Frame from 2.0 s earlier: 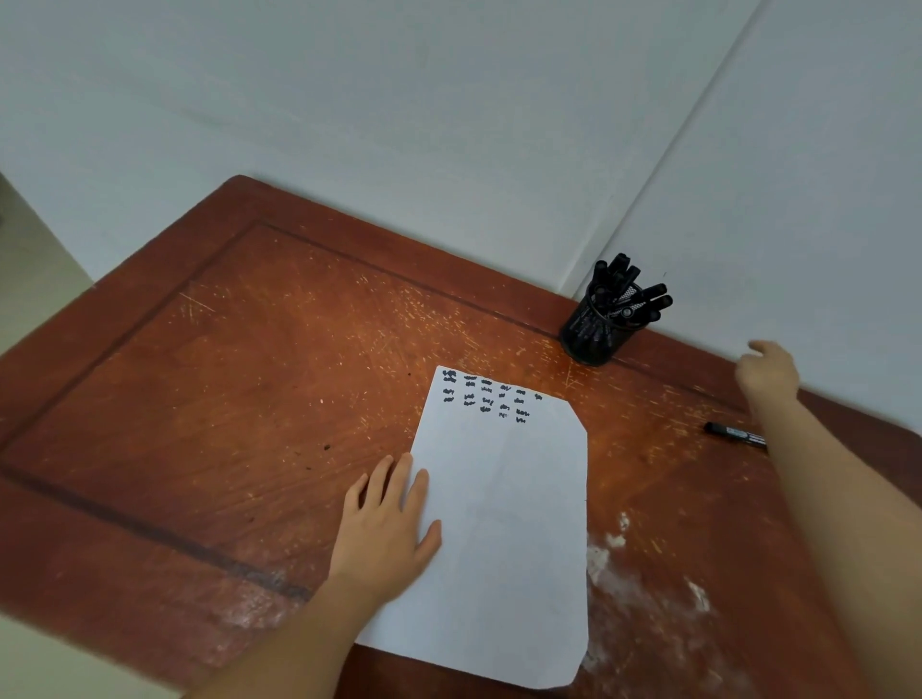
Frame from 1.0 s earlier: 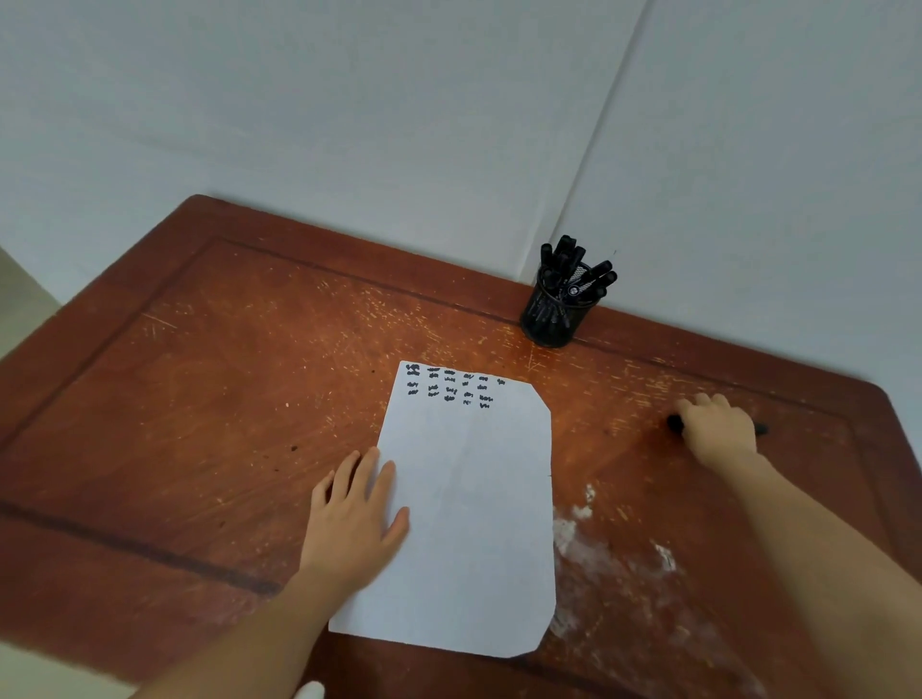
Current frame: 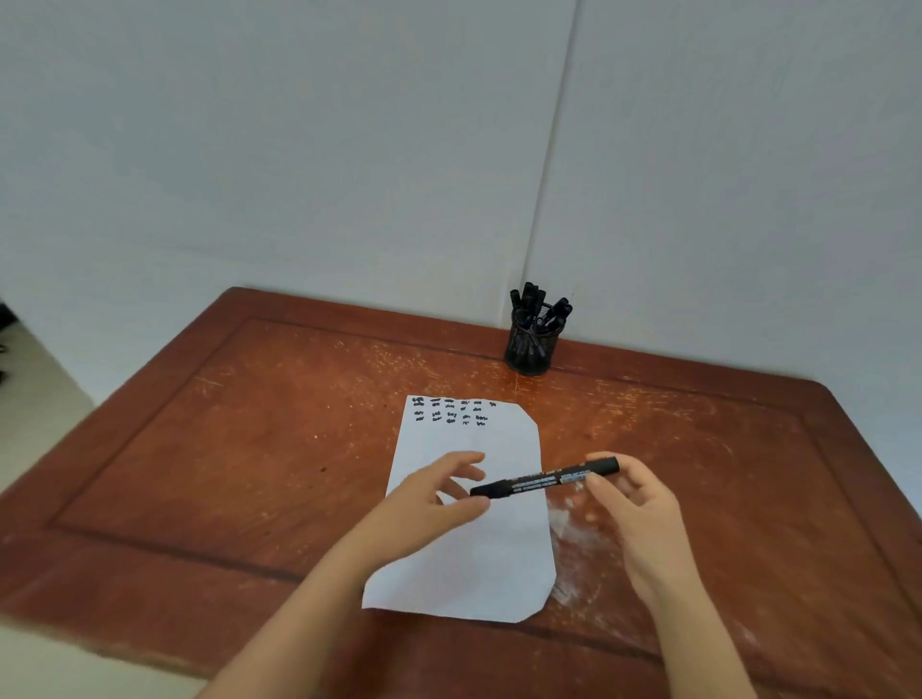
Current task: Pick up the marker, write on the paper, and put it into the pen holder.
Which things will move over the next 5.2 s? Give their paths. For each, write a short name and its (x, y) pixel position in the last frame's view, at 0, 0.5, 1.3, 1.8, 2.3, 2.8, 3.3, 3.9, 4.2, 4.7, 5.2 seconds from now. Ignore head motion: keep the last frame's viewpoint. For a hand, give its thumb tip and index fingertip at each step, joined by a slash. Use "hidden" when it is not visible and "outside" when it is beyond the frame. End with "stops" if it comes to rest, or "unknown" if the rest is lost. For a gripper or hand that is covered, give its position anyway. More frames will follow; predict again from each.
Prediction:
black marker: (545, 478) (533, 513) (522, 512) (633, 438) (593, 468) (555, 460) (528, 427) (537, 426) (531, 427) (537, 428) (541, 428)
black marker cap: (490, 490) (471, 530) (461, 539) (392, 481) (433, 487) (445, 501) stops
left hand: (487, 492)/(491, 452) (498, 532)/(491, 539) (483, 541)/(459, 554) (405, 481)/(383, 513) (437, 481)/(432, 484) (440, 519)/(443, 515) (438, 508)/(439, 516) stops
right hand: (583, 476)/(579, 461) (521, 498)/(517, 515) (517, 487)/(516, 516) (625, 426)/(617, 437) (567, 456)/(563, 452) (529, 448)/(523, 445) (506, 415)/(503, 414) (514, 419)/(518, 418) (510, 419)/(513, 419) (514, 419)/(518, 420) (519, 420)/(523, 420)

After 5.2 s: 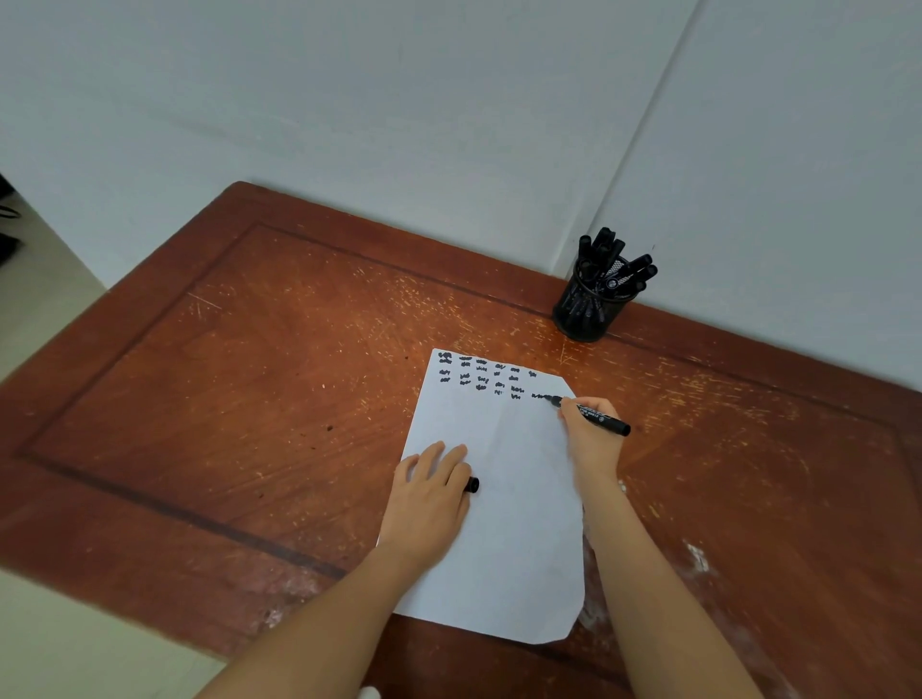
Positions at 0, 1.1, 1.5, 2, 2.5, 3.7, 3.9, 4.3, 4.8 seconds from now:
black marker: (588, 414) (610, 501) (593, 530) (584, 542) (559, 553) (584, 472) (596, 459) (678, 363) (670, 249)
black marker cap: (470, 484) (441, 452) (444, 478) (465, 495) (466, 533) (498, 493) (510, 479) hidden hidden
left hand: (463, 491)/(462, 494) (449, 452)/(459, 444) (458, 477)/(469, 453) (478, 491)/(492, 470) (490, 536)/(512, 528) (519, 503)/(512, 477) (533, 483)/(546, 426) (438, 462)/(417, 436) (415, 456)/(393, 467)
right hand: (563, 401)/(569, 403) (619, 508)/(626, 508) (633, 532)/(613, 534) (614, 539)/(594, 541) (604, 569)/(578, 573) (598, 468)/(593, 466) (566, 462)/(555, 458) (666, 374)/(652, 381) (689, 258)/(683, 254)

